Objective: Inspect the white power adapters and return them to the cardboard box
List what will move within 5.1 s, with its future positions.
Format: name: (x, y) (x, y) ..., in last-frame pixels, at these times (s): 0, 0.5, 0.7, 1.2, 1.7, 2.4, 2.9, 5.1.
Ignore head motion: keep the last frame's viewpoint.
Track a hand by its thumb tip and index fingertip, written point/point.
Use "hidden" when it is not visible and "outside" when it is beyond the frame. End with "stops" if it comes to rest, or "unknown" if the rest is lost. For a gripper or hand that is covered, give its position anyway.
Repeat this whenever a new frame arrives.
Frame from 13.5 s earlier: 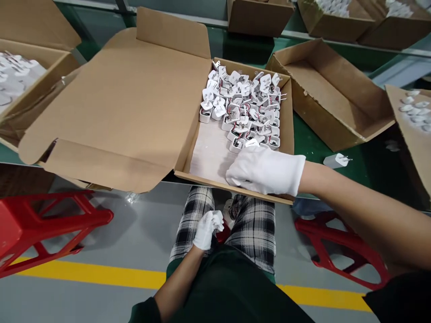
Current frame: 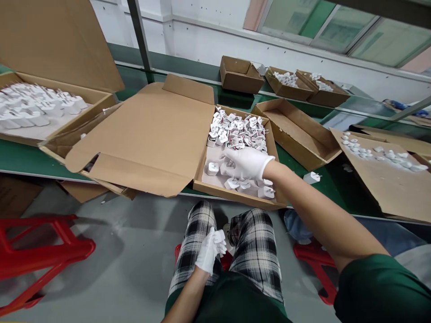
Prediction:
white power adapter: (220, 240) (216, 239) (221, 243) (244, 258) (290, 285) (274, 293) (266, 301) (256, 291)
white power adapter: (227, 169) (217, 169) stops
right hand: (229, 171)/(226, 160) (221, 174)/(215, 156) (246, 171)/(239, 160) (244, 265)/(240, 248) (307, 305)/(267, 255) (293, 304)/(284, 284) (271, 305)/(265, 300) (250, 297)/(259, 285)

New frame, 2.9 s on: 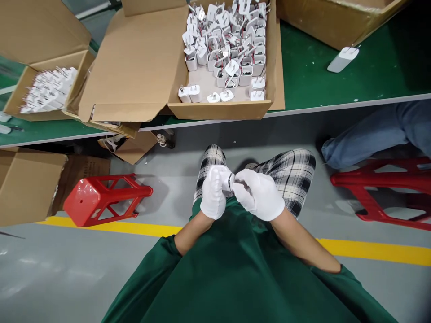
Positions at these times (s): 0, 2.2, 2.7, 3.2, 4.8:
white power adapter: (227, 180) (225, 178) (223, 180) (227, 178) (229, 201)
right hand: (233, 183)/(234, 185) (217, 182)/(229, 176) (215, 187)/(211, 167) (225, 182)/(222, 170) (229, 207)/(223, 200)

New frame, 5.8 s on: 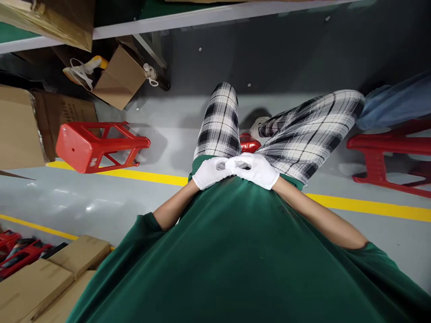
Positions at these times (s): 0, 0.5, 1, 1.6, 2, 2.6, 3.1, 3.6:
left hand: (235, 171)/(231, 166) (233, 171)/(230, 164) (231, 170)/(225, 161) (231, 170)/(225, 158) (230, 171)/(229, 157) (230, 168)/(229, 157) (234, 168)/(232, 154) (234, 166)/(233, 155)

